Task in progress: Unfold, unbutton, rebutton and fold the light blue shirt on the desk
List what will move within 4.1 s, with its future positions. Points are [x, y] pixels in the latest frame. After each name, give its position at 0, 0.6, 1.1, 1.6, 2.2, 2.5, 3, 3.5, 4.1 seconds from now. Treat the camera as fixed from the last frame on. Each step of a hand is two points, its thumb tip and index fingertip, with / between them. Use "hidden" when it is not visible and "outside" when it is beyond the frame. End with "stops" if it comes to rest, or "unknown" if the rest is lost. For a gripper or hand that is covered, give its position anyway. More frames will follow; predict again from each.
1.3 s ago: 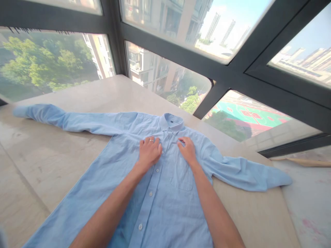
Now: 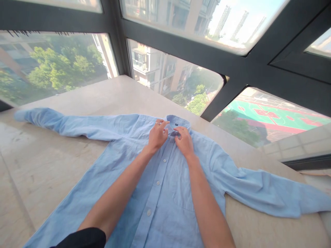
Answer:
left hand: [166, 130]/[169, 124] [169, 144]/[171, 143] [168, 144]/[169, 145] [168, 143]/[169, 145] [168, 143]/[171, 145] [169, 142]/[170, 144] [170, 146]/[171, 144] [169, 146]/[169, 145] [167, 144]/[168, 145]
right hand: [177, 137]/[172, 130] [175, 143]/[169, 143] [175, 146]/[170, 146] [174, 145]/[170, 146] [174, 144]/[171, 146] [173, 144]/[170, 146] [173, 144]/[170, 145] [172, 145]/[169, 145] [172, 145]/[169, 143]

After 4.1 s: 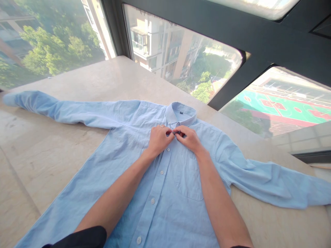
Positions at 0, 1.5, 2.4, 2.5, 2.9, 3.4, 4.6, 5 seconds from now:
left hand: [171, 133]/[172, 135] [172, 132]/[172, 134] [172, 132]/[173, 134] [172, 132]/[173, 134] [172, 132]/[172, 134] [171, 133]/[171, 135] [172, 133]/[174, 123] [168, 128]/[172, 124]
right hand: [177, 134]/[173, 132] [174, 134]/[175, 135] [175, 134]/[176, 136] [175, 134]/[175, 136] [174, 134]/[175, 136] [175, 133]/[177, 135] [181, 123]/[176, 118] [181, 128]/[180, 125]

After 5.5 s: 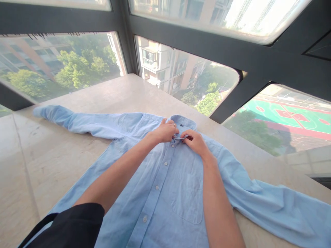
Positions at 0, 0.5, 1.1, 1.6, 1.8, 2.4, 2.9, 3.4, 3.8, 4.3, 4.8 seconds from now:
left hand: [173, 135]/[177, 137] [175, 132]/[178, 131] [175, 132]/[179, 132] [175, 132]/[178, 131] [175, 132]/[177, 130] [176, 132]/[178, 129] [174, 133]/[180, 129] [173, 134]/[180, 130] [173, 135]/[178, 132] stops
right hand: [185, 140]/[181, 138] [181, 137]/[178, 136] [180, 136]/[178, 136] [181, 135]/[178, 135] [181, 135]/[177, 135] [180, 135]/[177, 135] stops

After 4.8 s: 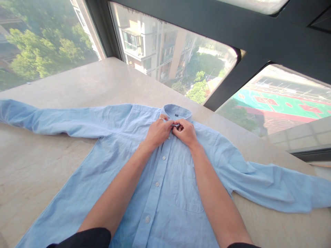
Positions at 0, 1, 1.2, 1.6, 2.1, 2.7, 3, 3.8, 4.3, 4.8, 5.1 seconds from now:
right hand: [174, 128]/[173, 125] [174, 128]/[172, 124] [174, 127]/[172, 123] [176, 126]/[173, 122] [177, 126]/[174, 123] [176, 125]/[175, 117] [175, 127]/[174, 120] [176, 128]/[171, 122] stops

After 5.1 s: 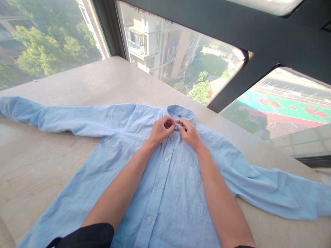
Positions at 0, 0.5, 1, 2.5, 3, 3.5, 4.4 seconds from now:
left hand: [174, 126]/[174, 123] [172, 126]/[179, 122] [171, 121]/[175, 123] [164, 122]/[168, 104] [148, 119]/[146, 110] [116, 114]/[114, 105] [131, 105]/[123, 104]
right hand: [179, 127]/[174, 121] [179, 127]/[175, 123] [179, 123]/[178, 122] [190, 119]/[194, 113] [189, 126]/[193, 117] [214, 138]/[217, 130] [213, 133]/[211, 132]

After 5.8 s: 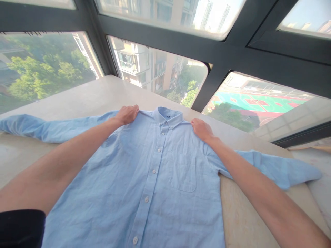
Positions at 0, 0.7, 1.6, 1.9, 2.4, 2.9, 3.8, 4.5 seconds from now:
left hand: [138, 111]/[138, 112] [133, 114]/[133, 116] [136, 116]/[131, 117] [137, 112]/[132, 111] [139, 109]/[132, 115] [138, 114]/[128, 113] [109, 113]/[102, 117] [105, 109]/[98, 102]
right hand: [192, 123]/[191, 125] [191, 127]/[191, 129] [193, 126]/[197, 128] [194, 124]/[198, 127] [194, 122]/[206, 127] [195, 123]/[201, 128] [214, 136]/[220, 142] [224, 137]/[224, 134]

